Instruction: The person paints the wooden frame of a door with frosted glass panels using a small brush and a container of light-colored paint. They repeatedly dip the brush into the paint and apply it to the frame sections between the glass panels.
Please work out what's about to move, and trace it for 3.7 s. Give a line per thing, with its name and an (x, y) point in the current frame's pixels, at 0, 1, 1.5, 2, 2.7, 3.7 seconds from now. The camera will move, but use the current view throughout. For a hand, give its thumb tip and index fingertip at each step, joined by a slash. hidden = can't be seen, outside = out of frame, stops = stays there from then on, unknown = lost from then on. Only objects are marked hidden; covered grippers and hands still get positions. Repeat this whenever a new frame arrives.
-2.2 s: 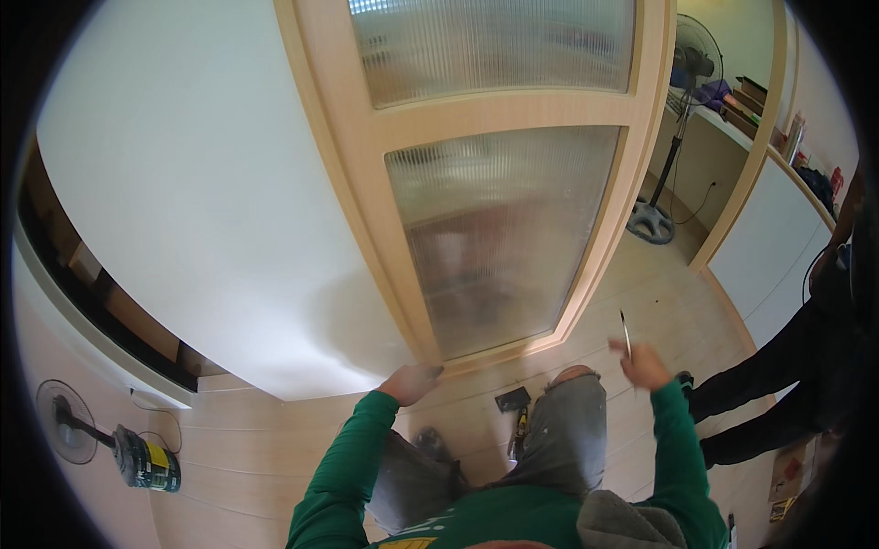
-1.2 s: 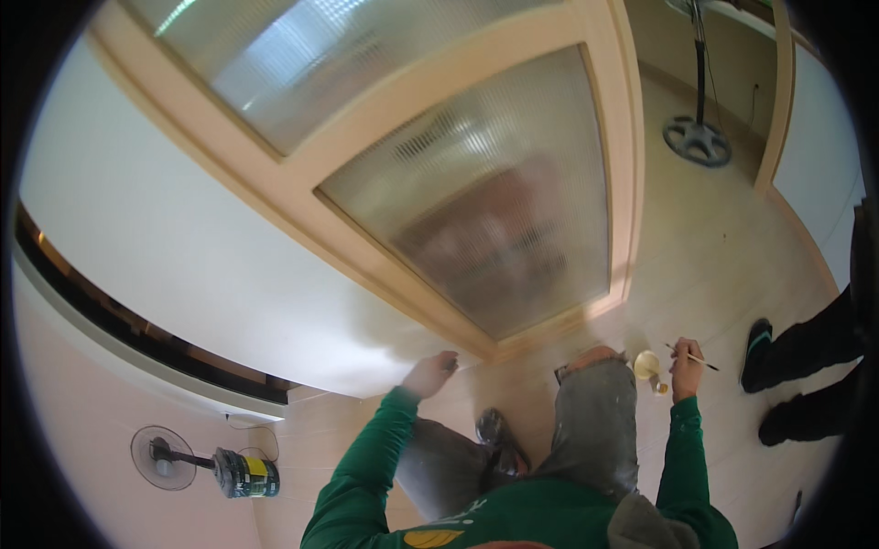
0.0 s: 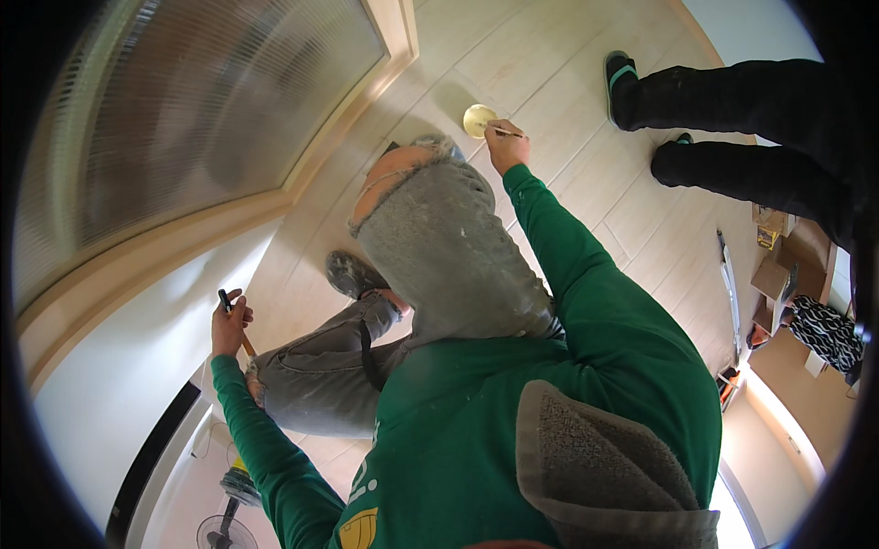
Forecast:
thin pale paintbrush: (504, 132) (531, 127) (450, 75) (520, 110) (512, 131) (510, 129)
small cup of ochre paint: hidden (515, 127) (437, 84) stops
right hand: (490, 125)/(491, 125) (509, 135)/(517, 115) (433, 90)/(436, 70) (514, 95)/(511, 89) (496, 126)/(498, 126) (495, 124)/(495, 124)

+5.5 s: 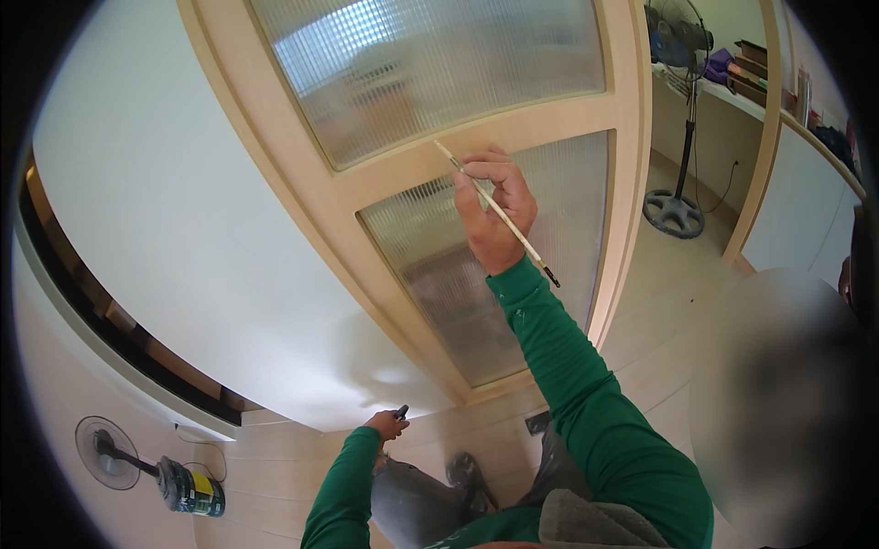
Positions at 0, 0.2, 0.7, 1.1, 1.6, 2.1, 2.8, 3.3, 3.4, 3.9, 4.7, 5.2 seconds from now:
thin pale paintbrush: (499, 213) (489, 202) (485, 201) (483, 203) (489, 197) (494, 199) (506, 197) (502, 197) (515, 195) (514, 193) (507, 196) (488, 199)
right hand: (457, 178)/(470, 170) (452, 171)/(463, 165) (449, 169)/(458, 162) (449, 172)/(457, 164) (458, 167)/(466, 159) (469, 167)/(473, 157) (475, 164)/(480, 154) (476, 162)/(479, 152) (481, 161)/(487, 151) (484, 157)/(489, 148) (474, 160)/(478, 150) (462, 163)/(463, 154)

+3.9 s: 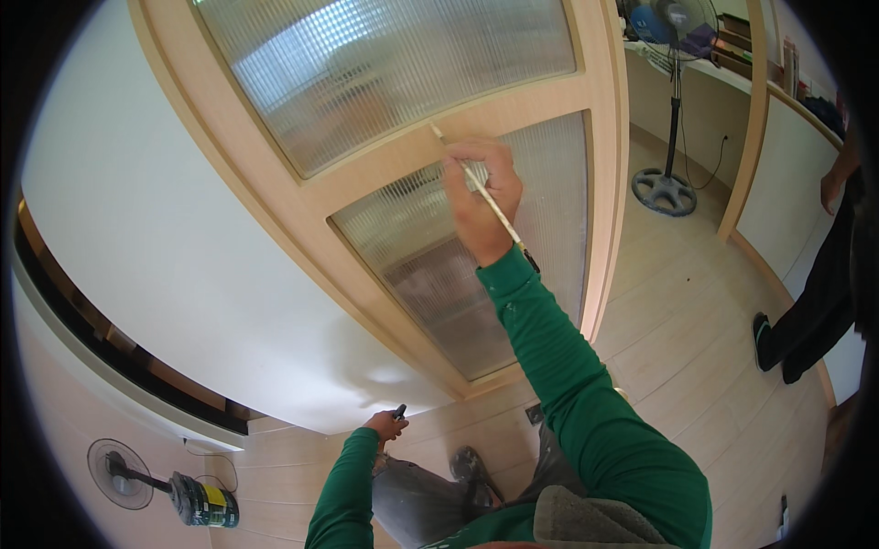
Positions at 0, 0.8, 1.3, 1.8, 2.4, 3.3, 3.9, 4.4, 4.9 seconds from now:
thin pale paintbrush: (486, 196) (479, 200) (459, 205) (459, 209) (453, 210) (412, 184) (368, 205) (431, 335) (647, 394)
right hand: (453, 162)/(456, 153) (442, 166)/(445, 155) (429, 170)/(429, 162) (424, 174)/(424, 166) (418, 179)/(418, 171) (418, 188)/(453, 123) (378, 208)/(406, 138) (447, 314)/(405, 277) (633, 395)/(621, 399)

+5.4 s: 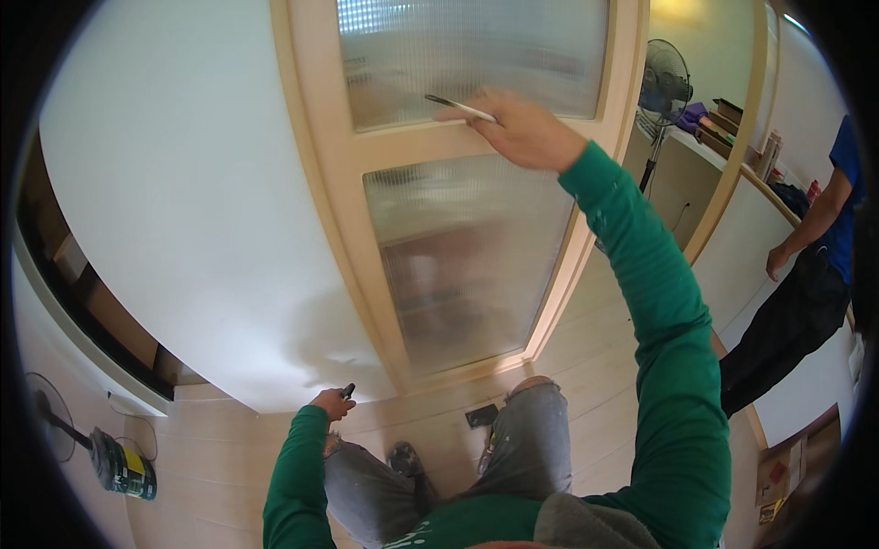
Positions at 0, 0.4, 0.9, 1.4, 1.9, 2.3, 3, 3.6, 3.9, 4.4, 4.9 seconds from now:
thin pale paintbrush: (474, 111) (430, 112) (460, 106) (491, 102) (561, 319) (575, 410) (579, 423) (563, 428) stops
wooden brush with black handle tip: (341, 401) (342, 401) (341, 402) (340, 402) (341, 399) (336, 404) (308, 417) stops
left hand: (354, 403)/(345, 404) (356, 403)/(347, 404) (355, 404)/(346, 405) (355, 405)/(346, 406) (354, 402)/(346, 402) (352, 407)/(344, 408) (331, 412)/(326, 410) unknown
right hand: (477, 119)/(447, 116) (457, 115)/(422, 119) (480, 112)/(455, 118) (508, 108)/(485, 118) (583, 234)/(577, 232) (564, 405)/(558, 420) (573, 416)/(571, 416) (556, 423)/(556, 422) stops

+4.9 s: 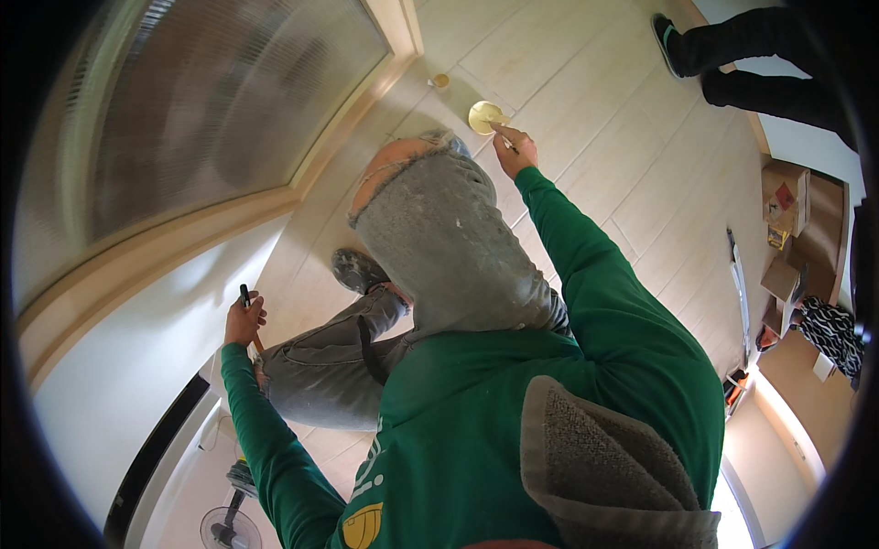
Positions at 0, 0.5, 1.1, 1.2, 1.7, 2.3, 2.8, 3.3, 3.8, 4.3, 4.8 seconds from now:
thin pale paintbrush: (505, 139) (510, 137) (519, 84) (478, 9) hidden hidden hidden hidden hidden hidden hidden
wooden brush with black handle tip: (253, 320) (253, 321) (263, 312) (260, 300) (254, 296) stops
left hand: (260, 298)/(258, 295) (260, 298)/(258, 296) (273, 294)/(273, 294) (271, 285)/(269, 289) stops
right hand: (496, 135)/(493, 124) (500, 132)/(498, 123) (497, 63)/(494, 64) outside unknown

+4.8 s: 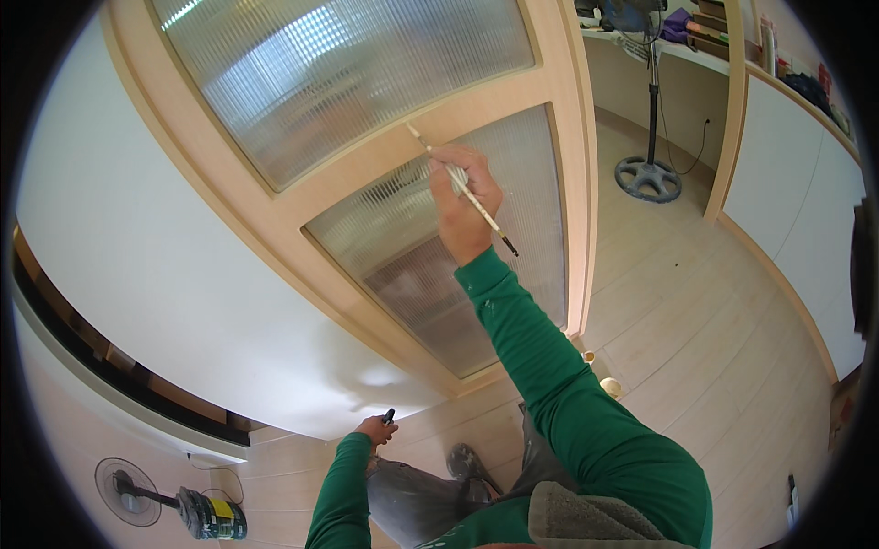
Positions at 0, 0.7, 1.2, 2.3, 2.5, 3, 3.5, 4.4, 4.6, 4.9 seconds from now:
thin pale paintbrush: (464, 189) (450, 195) (448, 199) (410, 176) (392, 183) (356, 211) (397, 160) (476, 76) (472, 76) (451, 85)
right hand: (435, 163)/(440, 151) (421, 173)/(424, 160) (419, 175)/(422, 163) (423, 179)/(450, 113) (404, 187)/(426, 116) (371, 212)/(379, 145) (590, 379)/(589, 380) (496, 82)/(468, 86) (491, 82)/(462, 89) (472, 88)/(447, 95)

